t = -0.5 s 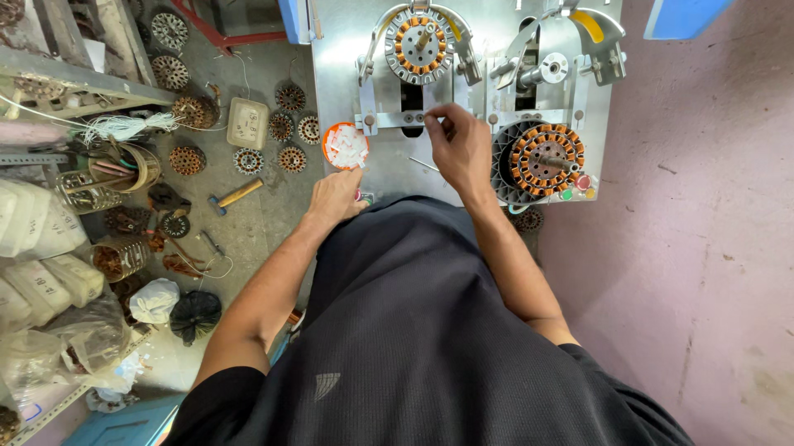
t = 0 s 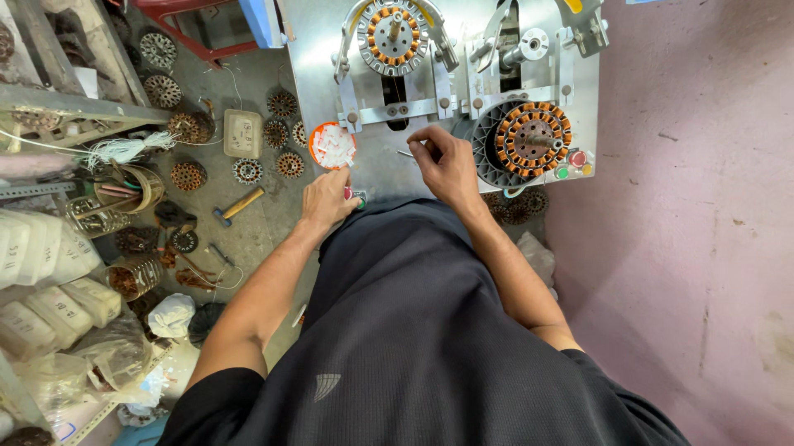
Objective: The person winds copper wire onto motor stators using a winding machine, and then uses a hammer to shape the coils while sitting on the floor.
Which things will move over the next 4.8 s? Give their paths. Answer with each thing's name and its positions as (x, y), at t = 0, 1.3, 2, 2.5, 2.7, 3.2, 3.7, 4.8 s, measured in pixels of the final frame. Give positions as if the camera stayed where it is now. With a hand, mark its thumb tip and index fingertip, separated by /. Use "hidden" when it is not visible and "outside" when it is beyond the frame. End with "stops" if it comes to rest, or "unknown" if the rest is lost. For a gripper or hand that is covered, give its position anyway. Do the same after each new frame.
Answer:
left hand: (359, 201)/(346, 184) (392, 139)/(395, 138) (380, 151)/(381, 150) (360, 156)/(362, 156) (360, 160)/(361, 158) (353, 162)/(355, 160) (351, 164)/(352, 162) (367, 164)/(369, 161)
right hand: (413, 144)/(414, 140) (390, 56)/(379, 56) (367, 42)/(371, 43) (421, 45)/(421, 48) (386, 45)/(392, 53) (399, 20)/(401, 27) (410, 8)/(412, 17) (399, 100)/(403, 93)

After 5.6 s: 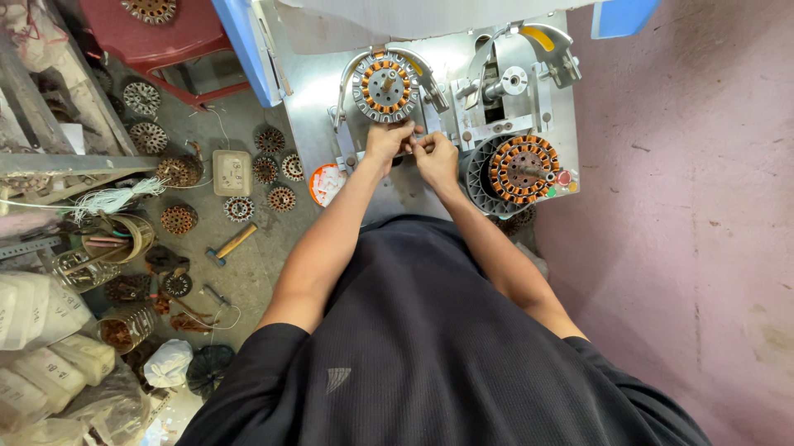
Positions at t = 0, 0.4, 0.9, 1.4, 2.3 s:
metal Allen key: (416, 140) (408, 132) (409, 125) (413, 118) (408, 122)
left hand: (411, 125)/(413, 124) (388, 109)/(390, 110) (386, 108)/(387, 107) (387, 109)/(387, 109) (381, 110)/(381, 109)
right hand: (415, 144)/(420, 145) (411, 142)/(416, 140) (407, 146)/(414, 134) (421, 128)/(420, 125) (414, 131)/(416, 133)

